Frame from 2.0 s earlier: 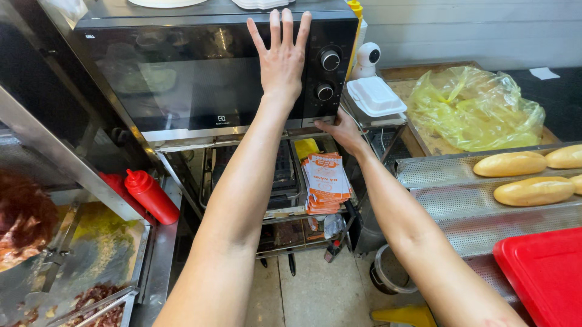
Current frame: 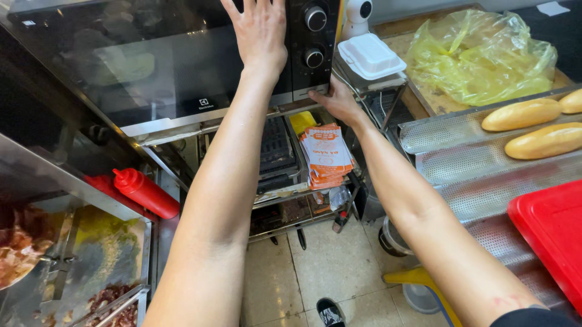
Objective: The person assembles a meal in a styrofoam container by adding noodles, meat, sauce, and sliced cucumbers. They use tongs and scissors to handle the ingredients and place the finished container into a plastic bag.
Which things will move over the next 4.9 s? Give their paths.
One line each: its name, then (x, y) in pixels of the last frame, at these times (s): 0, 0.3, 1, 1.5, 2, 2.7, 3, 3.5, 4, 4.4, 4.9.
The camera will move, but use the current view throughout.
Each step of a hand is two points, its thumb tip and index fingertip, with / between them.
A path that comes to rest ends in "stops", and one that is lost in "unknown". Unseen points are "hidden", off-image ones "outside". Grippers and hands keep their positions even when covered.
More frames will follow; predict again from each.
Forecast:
black microwave door: (168, 65) (168, 65) (65, 125) (3, 198) (34, 218) (34, 218) hidden hidden hidden hidden hidden
white styrofoam clamshell container: hidden hidden (144, 89) (178, 44) (167, 72) outside outside outside outside hidden hidden
left hand: (265, 33)/outside (266, 25)/outside (118, 213)/(59, 205) outside (183, 171)/(176, 157) outside outside unknown
right hand: (310, 94)/(312, 77) (309, 92)/(314, 75) (242, 87)/(248, 75) (208, 30)/(226, 35) (205, 65)/(201, 57) outside outside outside outside outside outside

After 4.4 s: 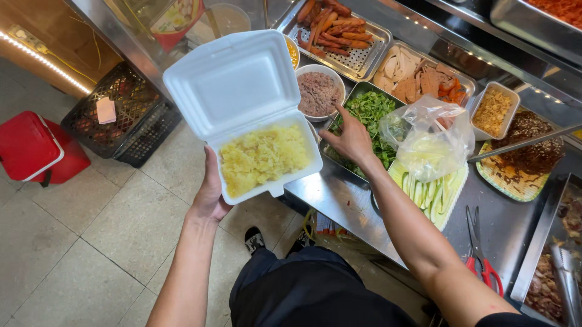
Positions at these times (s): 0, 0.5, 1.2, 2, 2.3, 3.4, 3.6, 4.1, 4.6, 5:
white styrofoam clamshell container: (250, 121) (236, 105) (230, 100) (261, 64) (264, 71) (224, 109) (222, 109) (245, 96) (248, 81) (241, 75)
metal pâté spoon: hidden (309, 89) (334, 109) (314, 110) (348, 84) (321, 105) (309, 110) (331, 110) (323, 115) (277, 168)
left hand: (210, 150)/(243, 134) (186, 117)/(226, 104) (186, 117)/(218, 102) (212, 91)/(241, 73) (207, 98)/(242, 79) (188, 128)/(213, 107) (189, 132)/(212, 111) (216, 125)/(236, 102) (207, 114)/(231, 93) (198, 106)/(229, 89)
right hand: (323, 130)/(335, 107) (314, 94)/(312, 89) (346, 107)/(337, 105) (342, 124)/(334, 120) (375, 86)/(365, 82) (320, 108)/(317, 103) (310, 113)/(308, 109) (351, 127)/(343, 118) (335, 145)/(330, 131) (294, 192)/(287, 180)

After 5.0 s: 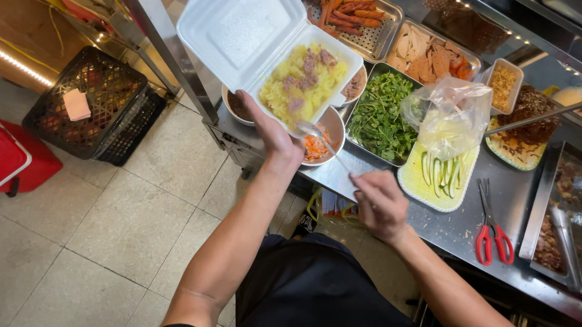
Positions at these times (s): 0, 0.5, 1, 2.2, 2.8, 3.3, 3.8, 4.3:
white styrofoam clamshell container: (271, 59) (302, 85) (539, 184) outside outside outside outside (569, 248)
metal pâté spoon: (336, 159) (351, 80) hidden hidden hidden hidden hidden hidden
left hand: (241, 97)/(261, 76) (239, 114)/(270, 96) (432, 148)/(451, 148) outside outside (545, 219)/(550, 225) (495, 209)/(504, 209) (500, 219)/(517, 230)
right hand: (356, 183)/(353, 171) (353, 85)/(354, 80) outside outside outside outside outside outside

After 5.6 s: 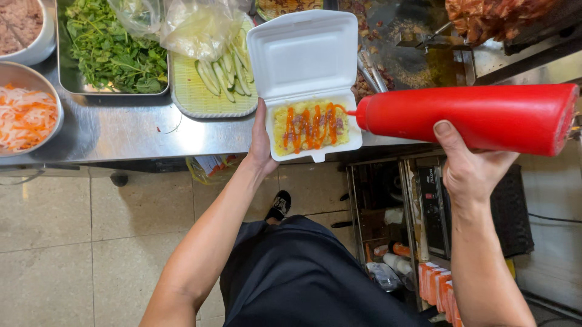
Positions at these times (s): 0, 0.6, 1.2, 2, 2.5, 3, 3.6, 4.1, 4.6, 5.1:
white styrofoam clamshell container: (305, 91) (342, 72) (290, 73) (300, 96) (295, 95) (295, 95) (295, 95) (295, 95) (295, 95) (293, 86)
red-handled scissors: (389, 112) (389, 112) (389, 112) (373, 125) (307, 130) (286, 127) (331, 154) (326, 156) (349, 144) (348, 101)
cucumber strip: hidden hidden hidden hidden (211, 79) (208, 74) (303, 113) (314, 116) (312, 100) (312, 100)
left hand: (261, 101)/(294, 96) (289, 81)/(314, 75) (239, 98)/(263, 84) (270, 102)/(268, 119) (210, 65)/(202, 58) (207, 63)/(201, 56) (286, 111)/(285, 114) (282, 118)/(272, 119) (248, 108)/(249, 121) (258, 96)/(260, 98)
right hand: (439, 130)/(484, 112) (491, 128)/(451, 122) (357, 120)/(354, 112) (351, 144)/(367, 121) (312, 154)/(331, 123) (291, 160)/(302, 127) (329, 162)/(315, 165) (325, 164)/(313, 169) (340, 150)/(348, 138) (341, 114)/(345, 104)

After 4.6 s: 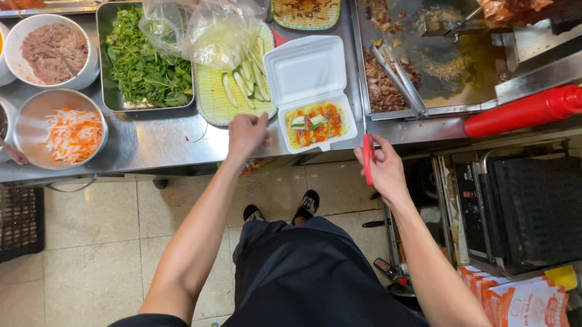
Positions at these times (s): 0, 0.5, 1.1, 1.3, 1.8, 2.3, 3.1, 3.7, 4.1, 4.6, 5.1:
white styrofoam clamshell container: (310, 98) (308, 88) (286, 68) (266, 78) (30, 187) outside outside outside (136, 102) (299, 78) (336, 76)
red-handled scissors: (366, 144) (365, 98) (340, 121) stops
metal tongs: (398, 79) (398, 79) (394, 71) (401, 73) (178, 108) (80, 112) (27, 117) (136, 137) (224, 151) (454, 117) (424, 110)
portion of shredded carrot and radish: hidden hidden hidden hidden hidden (29, 145) outside (279, 97) stops
left hand: (266, 112)/(267, 125) (274, 101)/(277, 101) (248, 96)/(269, 83) (226, 109)/(250, 93) (18, 237)/(47, 192) outside outside outside/(16, 159) (97, 144)/(143, 111) (253, 106)/(286, 92) (296, 99)/(320, 92)
right hand: (358, 150)/(368, 137) (359, 112)/(364, 101) (389, 97)/(405, 79) (405, 93)/(420, 80) (201, 124)/(194, 100) (87, 117)/(71, 109) (51, 144)/(40, 120) (146, 171)/(138, 138) (244, 188)/(243, 153) (463, 131)/(472, 121) (437, 123)/(440, 109)

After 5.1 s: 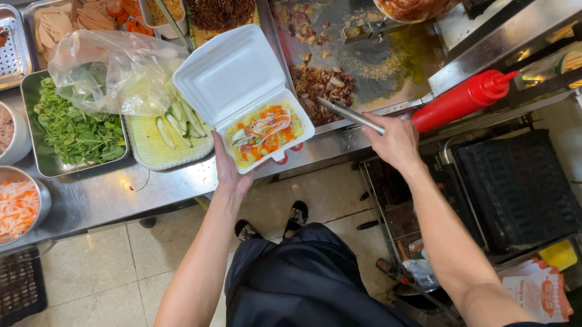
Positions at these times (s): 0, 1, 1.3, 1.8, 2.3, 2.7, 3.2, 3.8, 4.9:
white styrofoam clamshell container: (247, 103) (250, 77) (238, 82) (253, 91) (240, 87) (123, 120) outside outside outside
metal tongs: (353, 115) (334, 109) (363, 95) (368, 97) (336, 104) (240, 94) outside outside outside
portion of chopped roast meat: (320, 100) (245, 115) stops
left hand: (212, 132)/(242, 119) (207, 101)/(246, 92) (199, 111)/(231, 98) (218, 117)/(247, 107) (196, 117)/(234, 101) (85, 173)/(135, 135) outside outside outside
right hand: (364, 128)/(366, 113) (350, 137)/(354, 111) (375, 123)/(382, 98) (379, 117)/(384, 98) (358, 124)/(354, 94) (272, 113)/(258, 85) outside outside outside

